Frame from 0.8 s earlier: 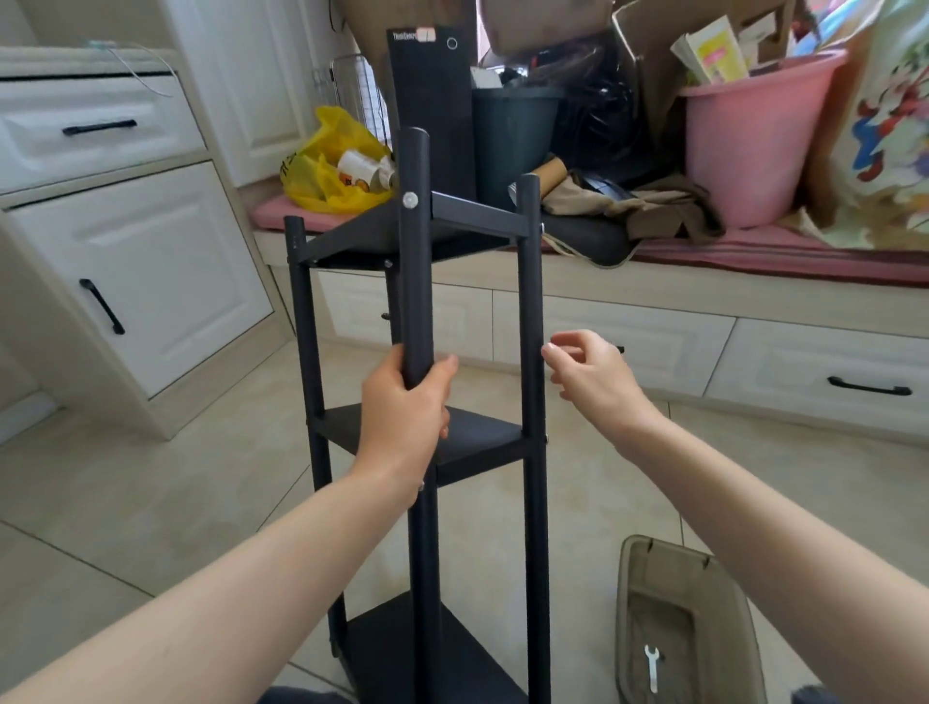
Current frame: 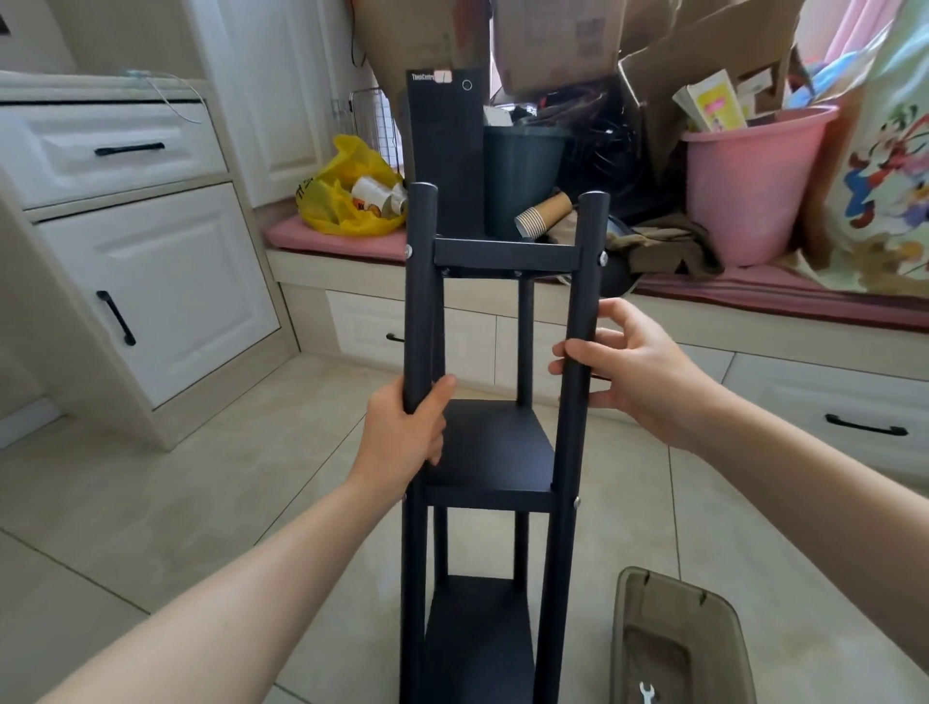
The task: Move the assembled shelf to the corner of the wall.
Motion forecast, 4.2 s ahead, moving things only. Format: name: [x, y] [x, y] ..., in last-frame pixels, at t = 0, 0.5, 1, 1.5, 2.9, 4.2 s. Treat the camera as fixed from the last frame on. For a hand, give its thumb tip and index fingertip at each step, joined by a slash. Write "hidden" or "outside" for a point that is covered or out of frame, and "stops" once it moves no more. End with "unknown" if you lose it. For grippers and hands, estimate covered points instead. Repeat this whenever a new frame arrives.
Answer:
black three-tier shelf: [491, 453] [472, 454] [517, 463] [485, 410] outside hidden
left hand: [451, 378]/[434, 407] [409, 378]/[395, 366] [526, 398]/[516, 395] [465, 335]/[449, 343] outside unknown
right hand: [560, 344]/[567, 315] [540, 362]/[533, 329] [514, 341]/[515, 333] [596, 336]/[606, 353] outside unknown

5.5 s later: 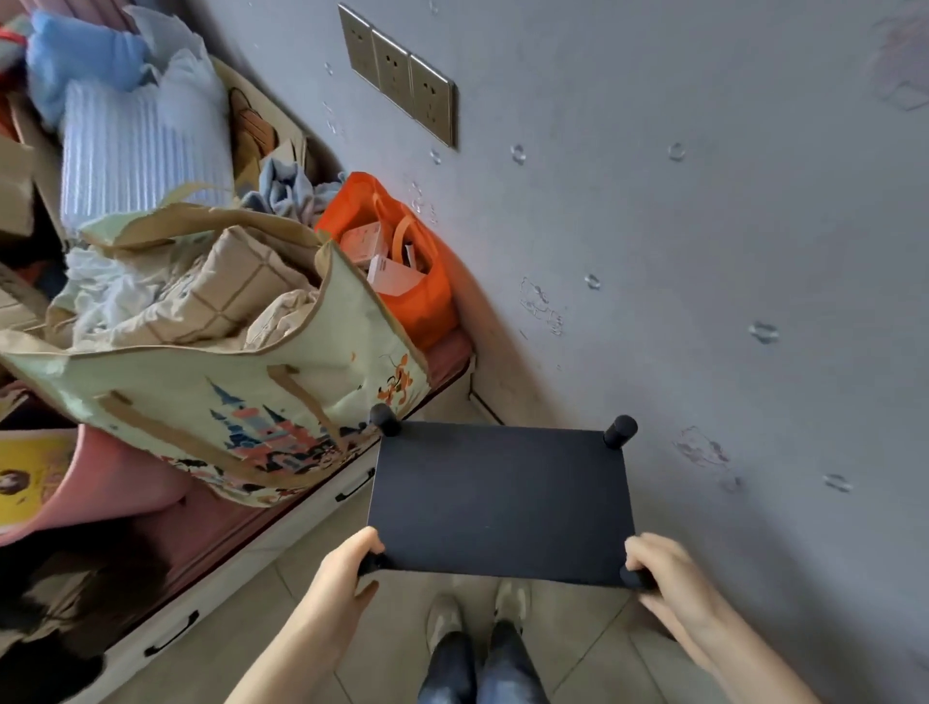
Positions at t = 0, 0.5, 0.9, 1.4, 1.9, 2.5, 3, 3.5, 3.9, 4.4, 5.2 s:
black three-tier shelf: [502, 502] [506, 459] [498, 462] [501, 459] [496, 472] [509, 434] [512, 420] [508, 423] [509, 418] [509, 408] [497, 397]
left hand: [382, 549]/[381, 549] [426, 483]/[427, 476] [421, 477]/[423, 472] [438, 452]/[431, 445] [456, 427]/[441, 423] [486, 378]/[471, 370] [464, 388]/[462, 358] [471, 420]/[438, 387] [487, 419]/[459, 414] [485, 407]/[463, 395] [472, 401]/[451, 392]
right hand: [625, 562]/[650, 564] [580, 518]/[596, 506] [559, 516]/[568, 509] [549, 502]/[570, 479] [553, 451]/[579, 449] [559, 456]/[590, 439] [559, 448]/[586, 437] [576, 433]/[593, 433] [577, 421]/[576, 435] [581, 428]/[571, 431] [567, 399]/[562, 403]

